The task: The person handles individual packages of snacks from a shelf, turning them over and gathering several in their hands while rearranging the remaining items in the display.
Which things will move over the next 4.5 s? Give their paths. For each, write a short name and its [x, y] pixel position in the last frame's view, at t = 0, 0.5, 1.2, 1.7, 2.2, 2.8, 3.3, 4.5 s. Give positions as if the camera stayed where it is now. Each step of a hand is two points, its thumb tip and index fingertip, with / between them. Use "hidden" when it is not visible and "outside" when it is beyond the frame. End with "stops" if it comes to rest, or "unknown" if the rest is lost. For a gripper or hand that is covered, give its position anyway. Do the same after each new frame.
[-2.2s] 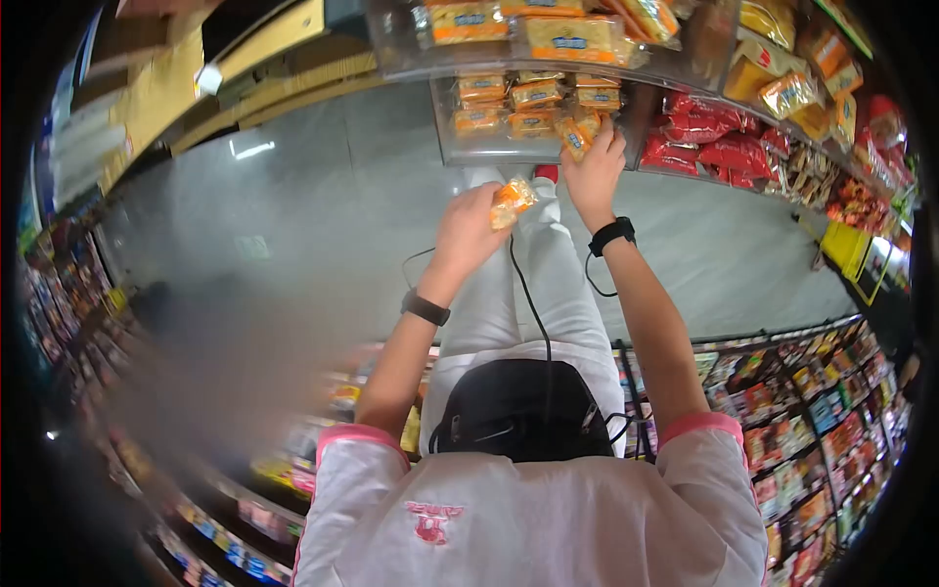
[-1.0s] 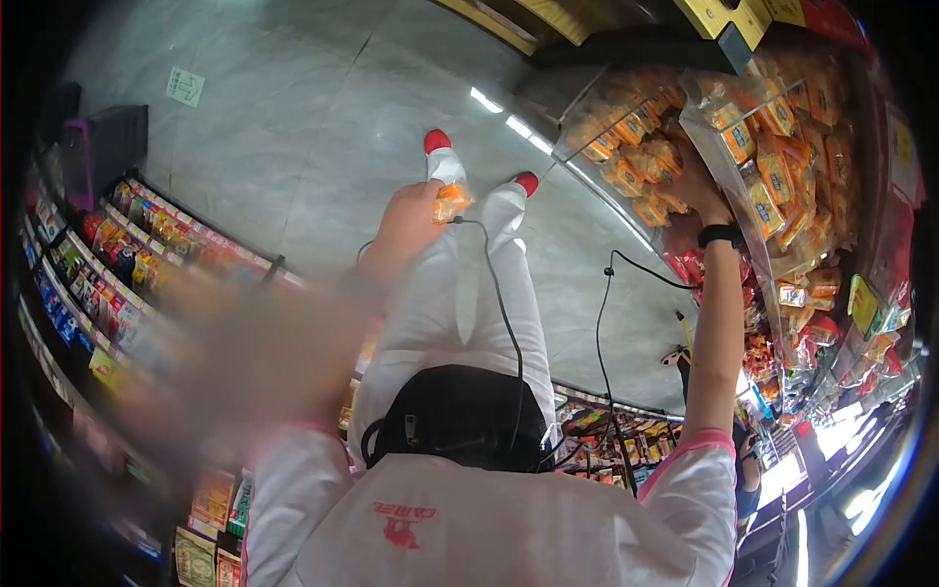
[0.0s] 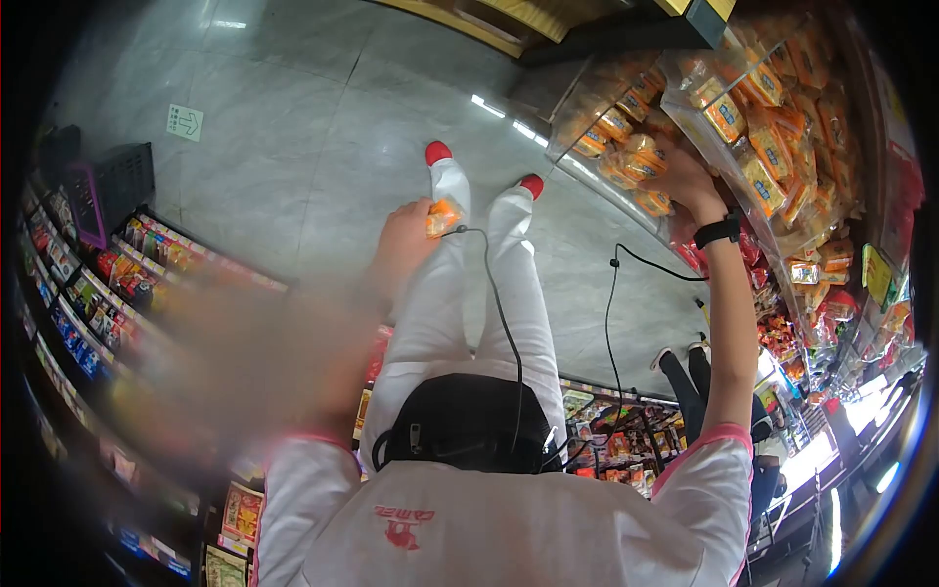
orange wrapped snack pack: [442, 217] [452, 222] [463, 220] [742, 215] [759, 129] [773, 113] stops
bunch of orange snack packs: hidden hidden hidden [635, 218] [667, 286] [718, 138] [728, 87] [716, 69]
left hand: [437, 232]/[431, 206] [445, 237]/[440, 211] [462, 234]/[455, 212] [737, 273]/[779, 209] [728, 168]/[776, 126] [653, 215]/[689, 173] [311, 290]/[297, 279] [516, 225]/[511, 210]
right hand: [646, 188]/[657, 135] [649, 176]/[659, 121] [631, 186]/[651, 140] [656, 286]/[707, 256] [684, 352]/[721, 343] [777, 281]/[834, 249] [772, 229]/[824, 202] [612, 341]/[614, 336]

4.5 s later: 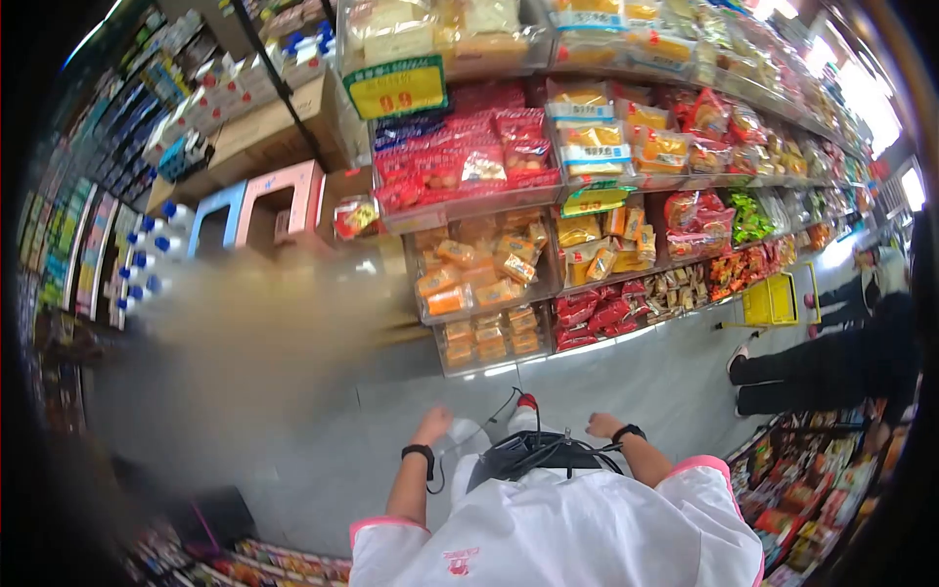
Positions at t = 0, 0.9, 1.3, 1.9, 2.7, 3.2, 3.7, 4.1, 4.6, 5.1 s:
pair of orange snack packs: hidden hidden hidden hidden [482, 349] [517, 337] [509, 252] stops
bunch of orange snack packs: hidden hidden hidden hidden [515, 338] [595, 314] [590, 239] stops
left hand: [450, 416]/[447, 412] [479, 313]/[476, 309] [485, 312]/[483, 304] [470, 314]/[463, 306] [482, 359]/[477, 338] [511, 341]/[506, 315] [507, 304]/[509, 280] [478, 346]/[474, 333] [465, 313]/[455, 298] [467, 317]/[458, 304]
right hand: [584, 429]/[591, 426] [513, 310]/[514, 302] [505, 307]/[504, 299] [504, 309]/[506, 301] [521, 347]/[517, 321] [570, 315]/[594, 296] [589, 286]/[601, 263] [514, 344]/[515, 326] [493, 314]/[493, 302] [477, 317]/[480, 301]

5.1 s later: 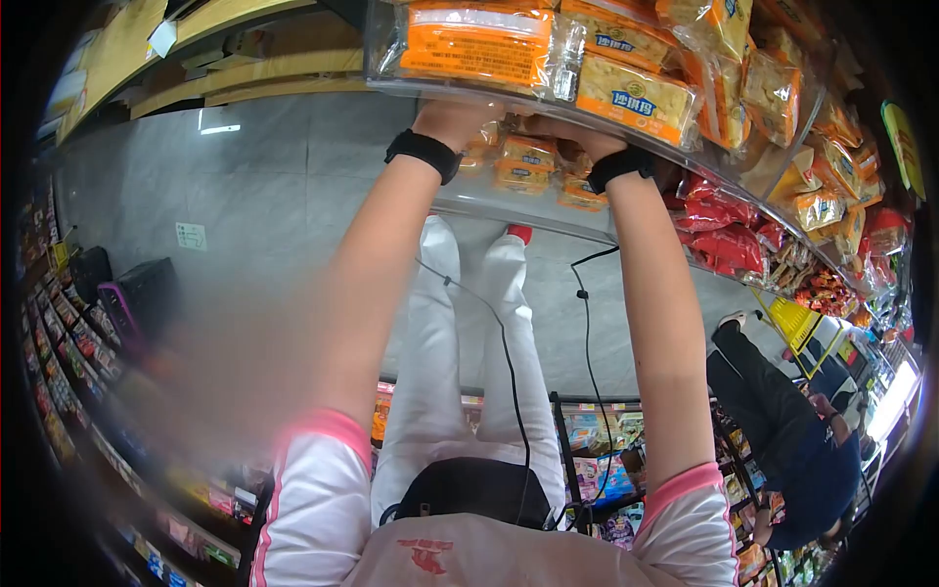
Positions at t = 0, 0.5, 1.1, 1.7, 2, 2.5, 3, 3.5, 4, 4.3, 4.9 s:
bunch of orange snack packs: hidden hidden [490, 134] [551, 308] [652, 455] [750, 490] [848, 348] [867, 188] [892, 229] [900, 234] hidden
bunch of orange snack packs: hidden hidden [531, 182] [673, 289] [768, 369] [811, 380] [836, 286] [854, 181] [849, 185] [848, 218] [846, 222]
left hand: [508, 104]/[498, 68] [499, 102]/[494, 66] [491, 146]/[483, 115] [526, 336]/[560, 270] [616, 476]/[685, 425] [692, 536]/[793, 438] [816, 388]/[880, 289] [840, 232]/[876, 201] [860, 271]/[901, 239] [884, 258]/[903, 243] [874, 182]/[891, 163]
right hand: [528, 111]/[545, 83] [530, 131]/[547, 97] [539, 209]/[547, 148] [664, 325]/[742, 275] [759, 424]/[837, 403] [820, 425]/[847, 427] [852, 338]/[893, 330] [888, 237]/[909, 215] [886, 250]/[905, 224] [873, 298]/[888, 279] [857, 331]/[867, 314]

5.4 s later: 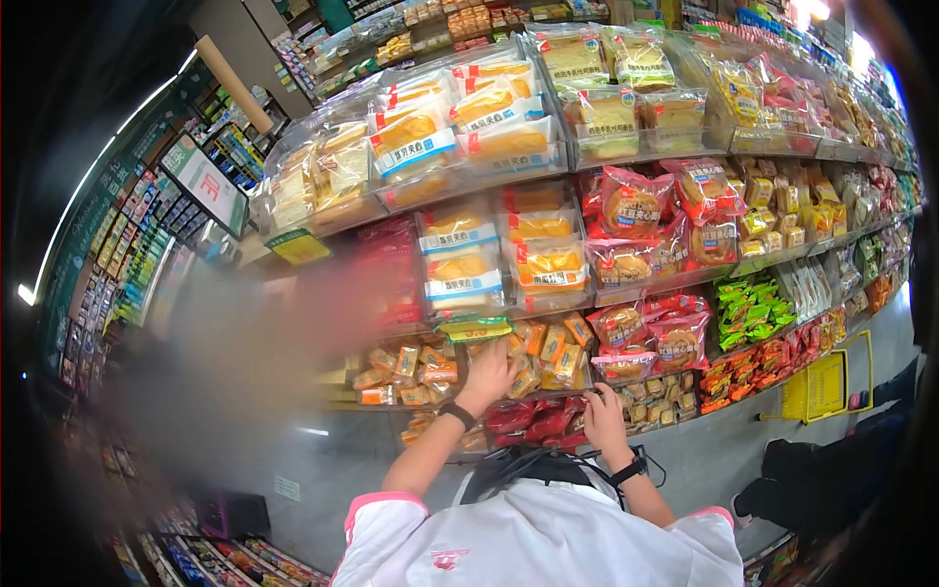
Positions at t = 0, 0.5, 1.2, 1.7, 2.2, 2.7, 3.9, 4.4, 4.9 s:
orange wrapped snack pack: hidden hidden hidden hidden hidden hidden [325, 460] [324, 451] [334, 398]
bunch of orange snack packs: hidden hidden hidden hidden hidden hidden [473, 448] [472, 439] [436, 378]
left hand: [516, 361]/[505, 339] [516, 366]/[501, 339] [403, 480]/[399, 469] [399, 448]/[402, 434] [425, 433]/[427, 421] [430, 429]/[431, 423] [326, 470]/[316, 446] [326, 464]/[316, 437] [334, 409]/[325, 381]
right hand: [589, 408]/[588, 395] [585, 409]/[584, 399] [513, 448]/[511, 441] [453, 459]/[454, 451] [438, 430]/[433, 419] [451, 439]/[438, 423] [452, 474]/[467, 439] [450, 465]/[464, 434] [421, 408]/[421, 369]

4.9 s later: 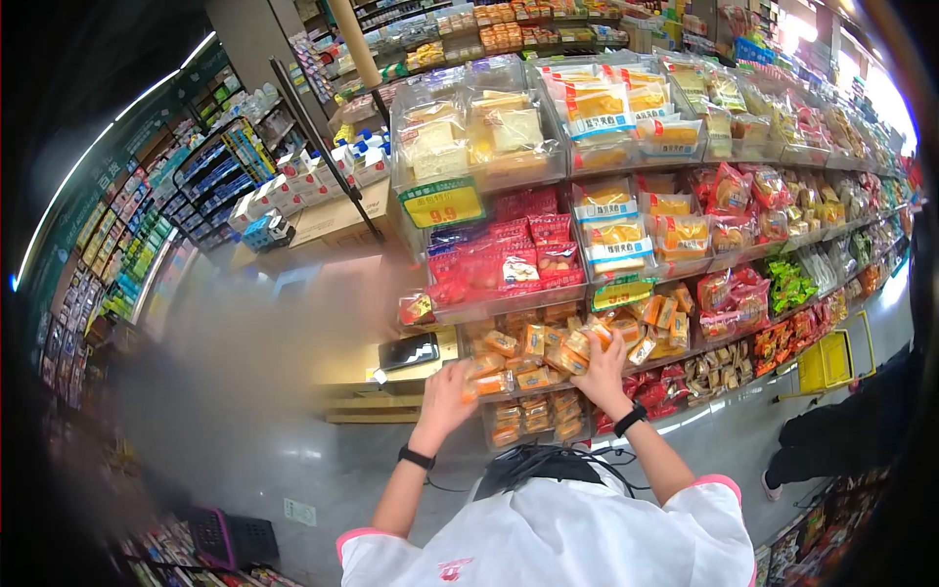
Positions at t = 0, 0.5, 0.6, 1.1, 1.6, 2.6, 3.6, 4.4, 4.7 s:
orange wrapped snack pack: [468, 384] [496, 343] [499, 341] [493, 347] stops
bunch of orange snack packs: [578, 349] [541, 334] stops
left hand: [475, 395]/[469, 361] [518, 350]/[502, 319] [517, 348]/[501, 319] [503, 363]/[491, 328] [461, 423]/[458, 402] [510, 436]/[505, 422] stops
right hand: [575, 378]/[587, 332] [541, 355]/[545, 316] [542, 357]/[545, 317] [558, 374]/[559, 333] [595, 408]/[597, 382] [564, 436]/[542, 406] stops

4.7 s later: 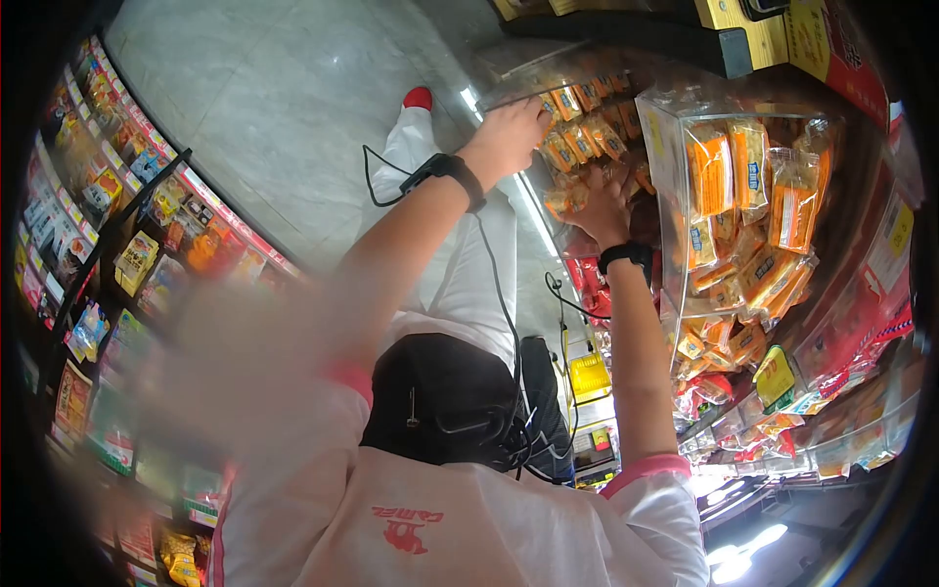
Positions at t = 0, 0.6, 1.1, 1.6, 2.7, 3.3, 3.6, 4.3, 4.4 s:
bunch of orange snack packs: [563, 198] [570, 200] [593, 190] [602, 196] [591, 181] stops
left hand: [528, 143]/[543, 119] [531, 144]/[547, 122] [556, 202]/[567, 182] [559, 225]/[578, 206] [559, 231]/[574, 211] [607, 191]/[596, 170] [611, 186]/[607, 165] [615, 180]/[605, 176] [619, 176]/[611, 179]
right hand: [562, 216]/[594, 165] [571, 216]/[601, 171] [583, 206]/[608, 174] [593, 210]/[626, 172] [586, 200]/[613, 152] [589, 210]/[612, 179] [588, 207]/[612, 174] [583, 199]/[606, 169] [585, 198]/[605, 168]

